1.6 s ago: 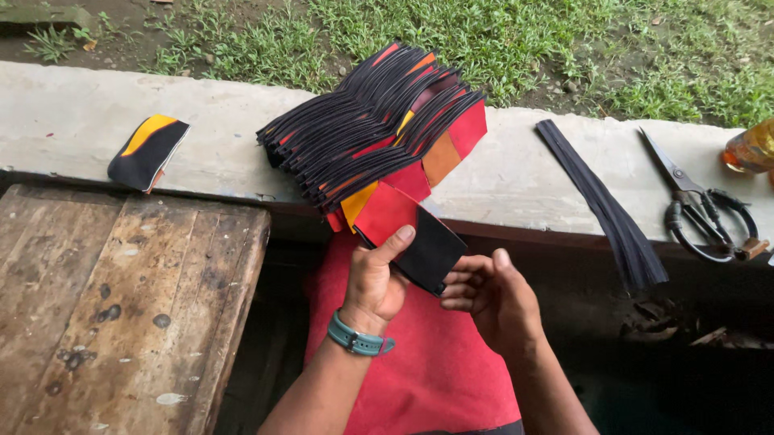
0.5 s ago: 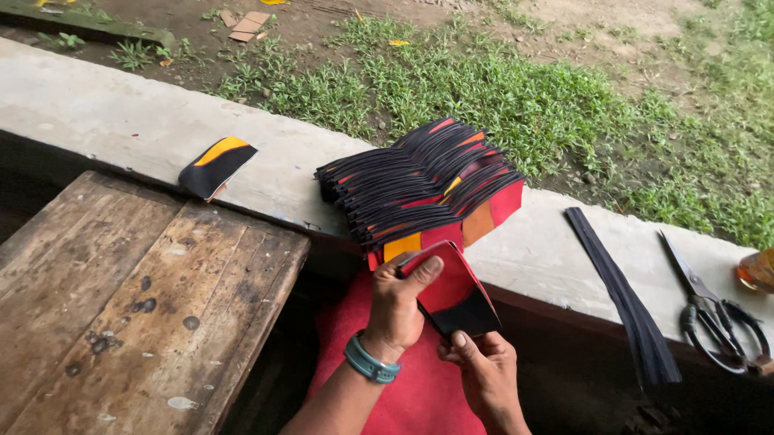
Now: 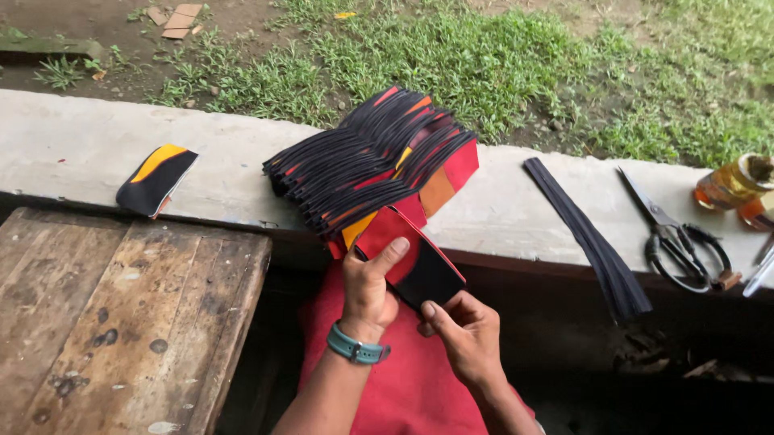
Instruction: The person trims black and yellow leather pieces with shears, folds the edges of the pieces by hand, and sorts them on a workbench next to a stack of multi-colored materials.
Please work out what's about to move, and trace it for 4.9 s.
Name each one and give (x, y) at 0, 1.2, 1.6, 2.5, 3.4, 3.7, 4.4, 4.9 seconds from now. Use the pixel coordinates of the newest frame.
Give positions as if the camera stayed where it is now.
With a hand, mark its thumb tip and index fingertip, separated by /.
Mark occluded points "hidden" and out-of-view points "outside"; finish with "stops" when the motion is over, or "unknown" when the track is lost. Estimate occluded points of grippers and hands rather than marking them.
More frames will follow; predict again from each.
red and black leather piece: (411, 260) (431, 279) (424, 276) (418, 276) (412, 285) (424, 287) (432, 291) (425, 283)
left hand: (403, 241)/(390, 216) (421, 248)/(422, 248) (415, 248)/(412, 239) (423, 258)/(416, 232) (416, 263)/(407, 235) (413, 252)/(411, 243) (418, 260)/(419, 257) (426, 290)/(428, 258)
right hand: (428, 305)/(431, 310) (446, 308)/(446, 298) (445, 309)/(446, 304) (436, 311)/(441, 314) (439, 314)/(437, 308) (440, 310)/(437, 311) (433, 320)/(432, 313) (451, 302)/(439, 303)

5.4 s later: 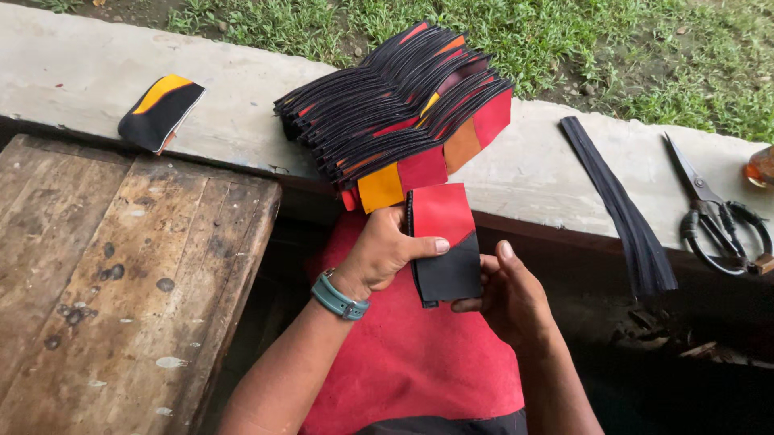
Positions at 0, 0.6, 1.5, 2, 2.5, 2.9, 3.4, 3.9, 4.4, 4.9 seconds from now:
red and black leather piece: (444, 243) (450, 251) (435, 247) (423, 223) (400, 209) (439, 219) (458, 217) (455, 218) (455, 220) (461, 239)
black-handled shears: (711, 204) (711, 204) (711, 204) (711, 204) (701, 210) (629, 265) (496, 318) stops
left hand: (446, 245)/(449, 211) (446, 219)/(442, 223) (446, 229)/(441, 200) (430, 216)/(421, 180) (409, 203)/(404, 167) (446, 213)/(442, 168) (470, 213)/(467, 197) (469, 213)/(465, 197) (467, 217)/(464, 201) (472, 236)/(467, 213)
right hand: (506, 243)/(454, 262) (453, 274)/(442, 264) (444, 275)/(438, 272) (620, 229)/(616, 222) (719, 253)/(733, 233) (587, 296)/(595, 298) (472, 332)/(479, 336) (469, 333)/(476, 341) (466, 333)/(476, 350) (470, 335)/(477, 342)

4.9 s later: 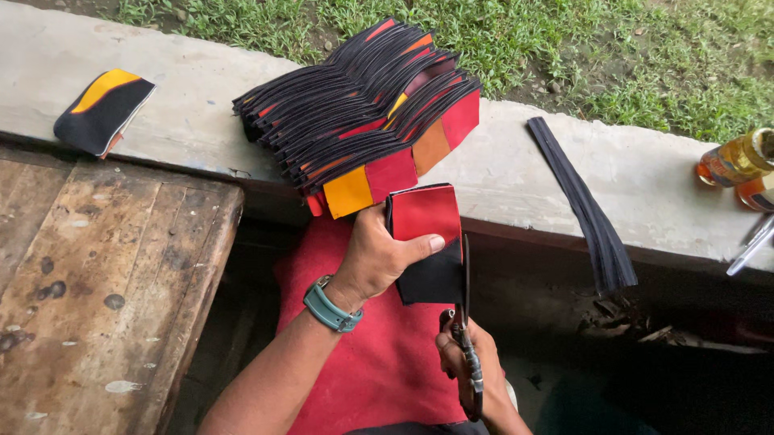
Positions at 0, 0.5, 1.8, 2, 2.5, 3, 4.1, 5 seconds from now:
red and black leather piece: (428, 243) (430, 264) (439, 296) (439, 299) (409, 265) (417, 238) (409, 263) (447, 295)
black-handled shears: (464, 320) (466, 321) (474, 315) (477, 318) (648, 268) (651, 200) (664, 223) (664, 223)
left hand: (439, 240)/(434, 216) (441, 260)/(442, 238) (451, 296)/(457, 267) (451, 297)/(458, 269) (423, 260)/(423, 235) (426, 238)/(421, 212) (410, 307)/(410, 262) (440, 259)/(442, 255)
right hand: (441, 338)/(448, 345) (441, 335)/(442, 341) (458, 328)/(446, 322) (456, 323)/(453, 332) (603, 289)/(627, 283) (652, 240)/(695, 206) (438, 261)/(434, 267) (457, 276)/(453, 275)

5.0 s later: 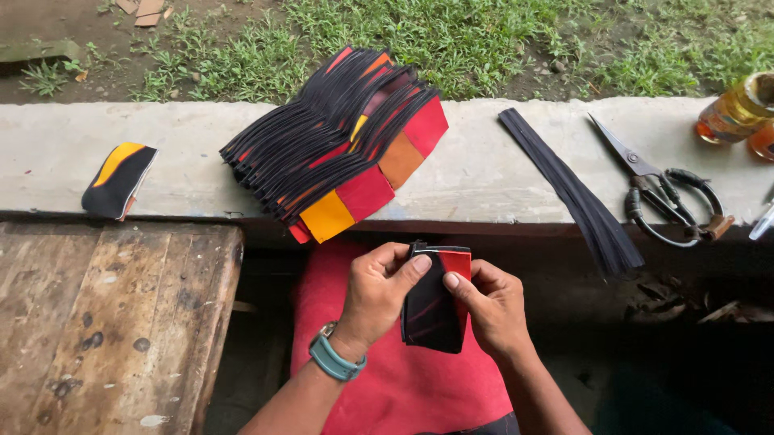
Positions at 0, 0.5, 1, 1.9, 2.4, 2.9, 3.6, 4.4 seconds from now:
red and black leather piece: (437, 297) (243, 224) (158, 178) (140, 183) stops
yellow, crimson and brown leather piece: (383, 175) (383, 175) (383, 175) (406, 224) (457, 293) (445, 266) (432, 300) (432, 212)
left hand: (423, 263)/(427, 259) (219, 228)/(209, 218) (152, 181)/(113, 159) (385, 241)/(367, 212) (422, 328)/(428, 327) (425, 297)/(426, 284) (414, 281)/(427, 274) (459, 228)/(427, 178)
right hand: (450, 277)/(448, 277) (424, 373)/(424, 339) (464, 273)/(479, 249) (452, 229)/(462, 220) (461, 295)/(444, 286) (466, 270)/(494, 229) (476, 276)/(462, 260) (473, 185)/(463, 190)

